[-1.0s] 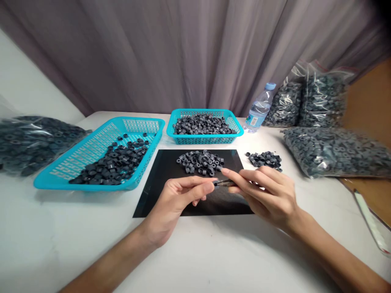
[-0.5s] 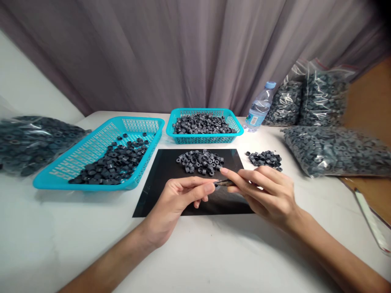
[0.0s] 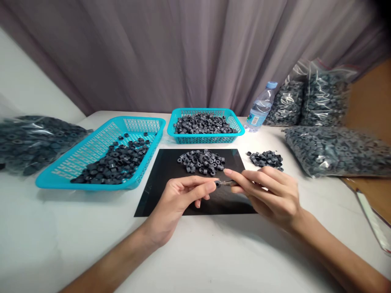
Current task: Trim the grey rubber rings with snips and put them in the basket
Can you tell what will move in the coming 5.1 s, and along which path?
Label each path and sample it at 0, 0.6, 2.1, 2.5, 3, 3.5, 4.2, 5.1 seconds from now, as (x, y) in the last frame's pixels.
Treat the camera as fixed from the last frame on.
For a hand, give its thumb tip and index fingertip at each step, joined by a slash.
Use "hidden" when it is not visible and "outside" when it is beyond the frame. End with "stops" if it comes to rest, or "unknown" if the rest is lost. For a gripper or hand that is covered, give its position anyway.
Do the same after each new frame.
small metal snips: (229, 183) (231, 167) (217, 184) (218, 173) (218, 174) (216, 173) (217, 170) (221, 172)
grey rubber ring: (218, 185) (214, 178) hidden hidden hidden hidden hidden hidden
left hand: (215, 185)/(219, 182) (213, 180)/(213, 175) (130, 140)/(131, 136) (193, 164)/(200, 164) (193, 167)/(188, 177) (199, 180)/(197, 171) (198, 171)/(201, 172) (203, 174)/(204, 176)
right hand: (236, 184)/(229, 173) (237, 172)/(229, 160) (220, 182)/(212, 177) (213, 173)/(210, 172) (212, 173)/(210, 175) (201, 172)/(203, 176) (206, 171)/(206, 172) (208, 173)/(209, 174)

